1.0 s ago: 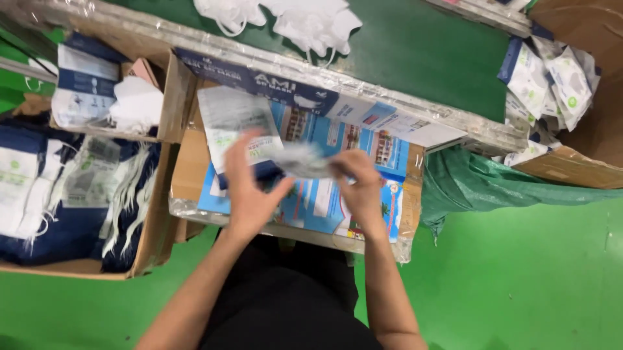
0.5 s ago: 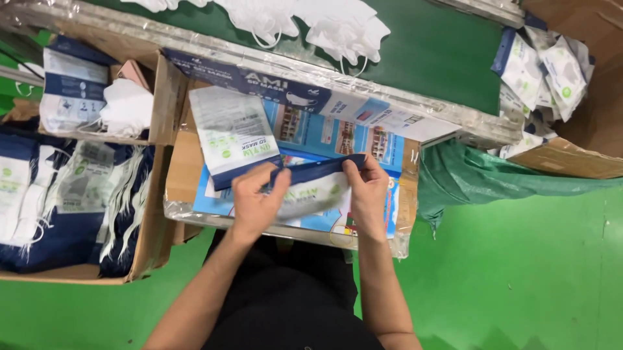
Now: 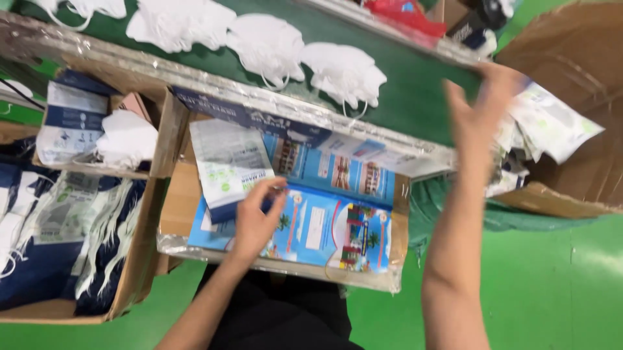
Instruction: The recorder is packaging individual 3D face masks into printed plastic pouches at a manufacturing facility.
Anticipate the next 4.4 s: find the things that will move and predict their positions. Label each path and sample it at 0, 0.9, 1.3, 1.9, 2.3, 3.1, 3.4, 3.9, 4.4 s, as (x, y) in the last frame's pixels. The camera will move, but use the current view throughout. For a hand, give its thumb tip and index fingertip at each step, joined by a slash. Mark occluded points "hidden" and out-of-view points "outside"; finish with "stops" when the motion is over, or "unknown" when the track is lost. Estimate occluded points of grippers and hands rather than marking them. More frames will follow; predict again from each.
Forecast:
stack of white face masks: (344, 73) (358, 129) (321, 204) (314, 208) (330, 200) (260, 214) (267, 215) (294, 219) (303, 216)
printed plastic mask pouch: (232, 165) (232, 165) (232, 165) (232, 165) (232, 165) (230, 155) (235, 164) (281, 156) (266, 185)
left hand: (285, 195)/(284, 176) (345, 176)/(360, 145) (315, 218)/(315, 178) (317, 205)/(313, 186) (278, 202)/(276, 182) (255, 207)/(256, 191) (258, 204)/(256, 195) (264, 200)/(245, 186) (282, 209)/(277, 194)
right hand: (447, 85)/(467, 72) (361, 146)/(363, 123) (319, 216)/(335, 177) (331, 204)/(335, 185) (345, 204)/(345, 195) (272, 197)/(266, 189) (280, 195)/(284, 185) (308, 189)/(311, 181) (304, 204)/(302, 197)

